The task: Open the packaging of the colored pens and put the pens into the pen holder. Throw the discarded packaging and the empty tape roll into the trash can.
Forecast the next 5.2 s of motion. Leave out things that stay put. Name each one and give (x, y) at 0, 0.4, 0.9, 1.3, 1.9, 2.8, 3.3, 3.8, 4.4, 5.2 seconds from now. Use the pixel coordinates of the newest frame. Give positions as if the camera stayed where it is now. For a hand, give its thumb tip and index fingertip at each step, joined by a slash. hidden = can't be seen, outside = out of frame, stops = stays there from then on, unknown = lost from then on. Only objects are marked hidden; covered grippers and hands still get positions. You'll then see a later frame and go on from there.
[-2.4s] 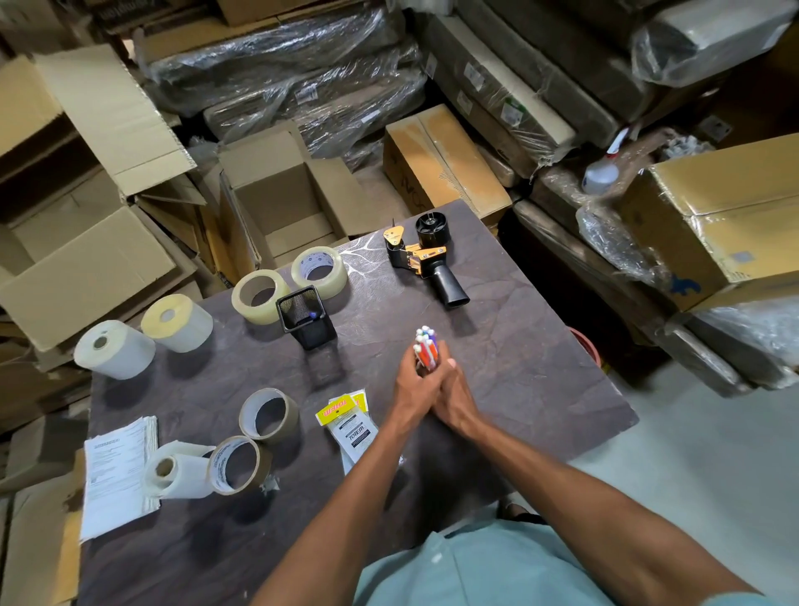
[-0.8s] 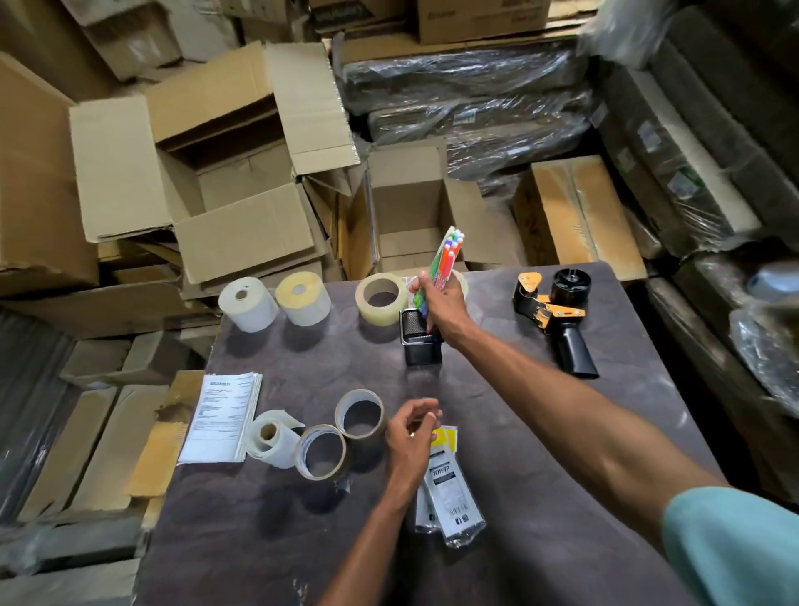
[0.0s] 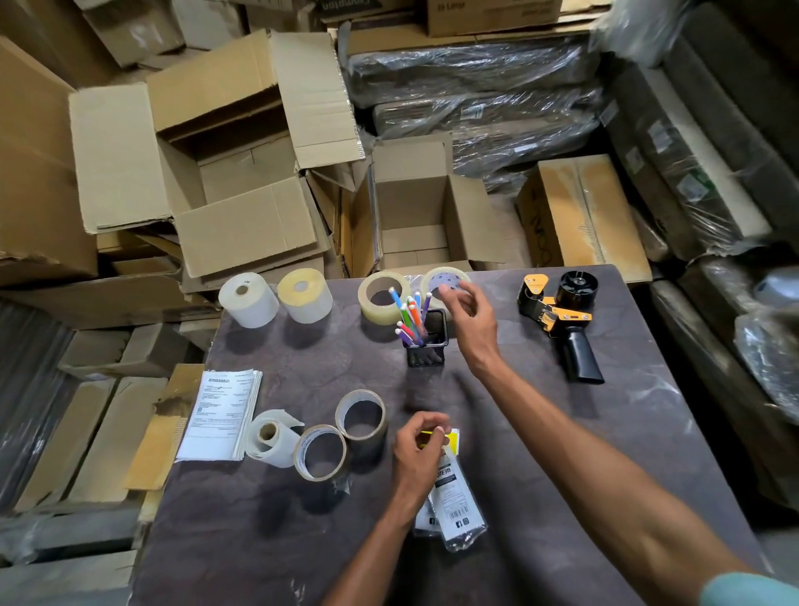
white and yellow pen packaging: (452, 497) (452, 497) (452, 497) (448, 497) (446, 497) (472, 498) (535, 500) (650, 499) outside (773, 493)
empty brown tape roll: (361, 416) (361, 416) (361, 416) (361, 416) (361, 416) (369, 409) (461, 453) (573, 461) (757, 449) (698, 458)
left hand: (441, 429)/(448, 422) (443, 435)/(450, 426) (437, 455)/(440, 451) (430, 486)/(427, 464) (419, 486)/(410, 459) (395, 434)/(364, 395) (491, 488)/(453, 419) (612, 504)/(571, 429) outside/(776, 415) (748, 473)/(710, 421)
right hand: (442, 290)/(455, 285) (470, 336)/(468, 341) (468, 411)/(465, 414) (454, 456)/(459, 454) (450, 487)/(445, 478) (475, 486)/(470, 482) (538, 491)/(533, 487) (642, 488)/(633, 481) outside (762, 494)/(758, 495)

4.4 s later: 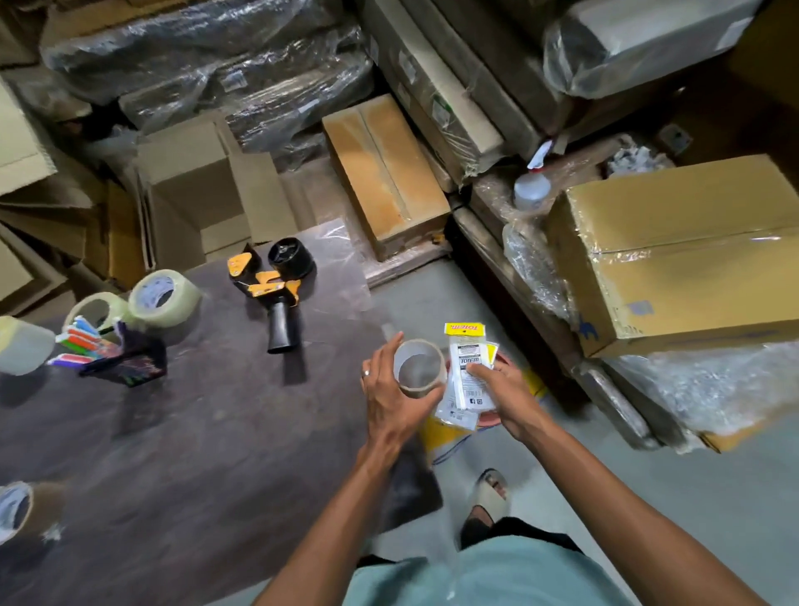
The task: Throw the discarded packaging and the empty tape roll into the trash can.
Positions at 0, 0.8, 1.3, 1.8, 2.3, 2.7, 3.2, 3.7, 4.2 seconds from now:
white and yellow pen packaging: (468, 374) (512, 385) (501, 389) (486, 368) (486, 368) (486, 368) hidden hidden hidden
empty brown tape roll: (418, 367) (467, 371) (467, 383) (491, 382) (491, 382) (491, 382) hidden hidden hidden
left hand: (443, 386)/(402, 337) (486, 376)/(461, 338) (480, 387)/(463, 358) (480, 385)/(463, 368) (486, 388)/(489, 384) (482, 395)/(494, 391) (449, 400)/(457, 391) (269, 500)/(273, 491) (144, 593)/(140, 586)
right hand: (470, 372)/(466, 366) (513, 386)/(511, 388) (502, 391)/(502, 391) (499, 388)/(495, 393) (504, 388)/(500, 393) (509, 392)/(503, 397) (474, 379)/(465, 380) (324, 450)/(318, 451) (191, 524)/(181, 526)

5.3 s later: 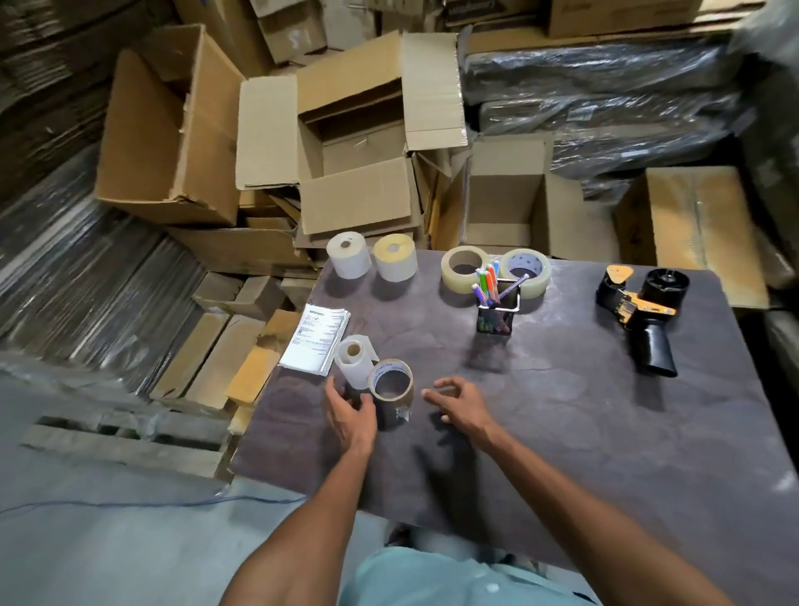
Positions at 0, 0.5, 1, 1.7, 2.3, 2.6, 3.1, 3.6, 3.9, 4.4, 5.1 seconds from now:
brown tape roll with printed core: (392, 385) (393, 383) (401, 386) (488, 412) (623, 474) (706, 507) outside outside outside outside (767, 513)
small white label roll: (356, 361) (358, 359) (361, 355) (420, 370) (547, 430) (633, 463) outside outside outside outside (798, 494)
left hand: (369, 397)/(336, 376) (371, 369)/(349, 358) (368, 364)/(355, 357) (424, 381)/(411, 370) (561, 448)/(538, 428) (666, 490)/(628, 459) outside outside outside outside/(791, 484) outside
right hand: (419, 396)/(433, 389) (372, 409)/(408, 361) (380, 408)/(405, 375) (457, 430)/(494, 402) (607, 506)/(656, 481) (717, 556)/(771, 528) outside outside outside outside outside

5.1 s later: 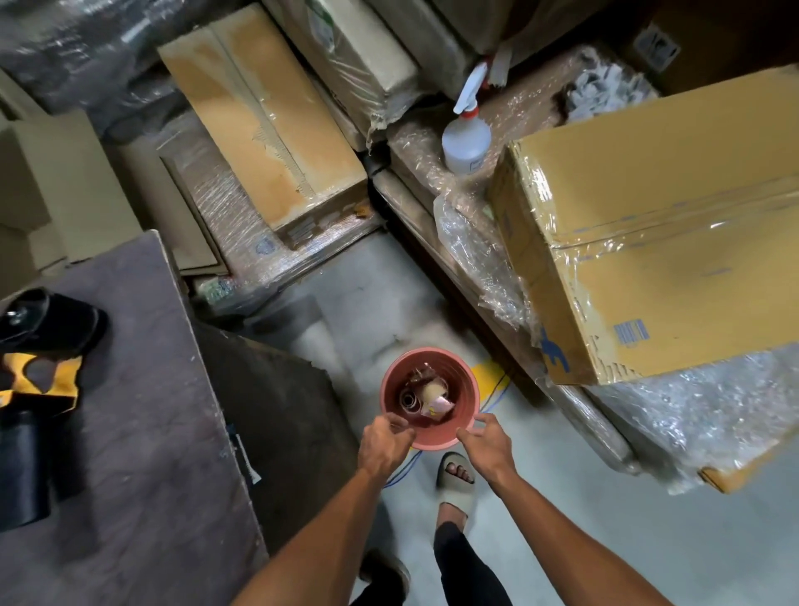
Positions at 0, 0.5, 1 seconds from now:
left hand: (413, 434)/(411, 430) (426, 441)/(422, 432) (426, 487)/(429, 477)
right hand: (461, 433)/(475, 421) (447, 431)/(447, 418) (462, 473)/(460, 455)

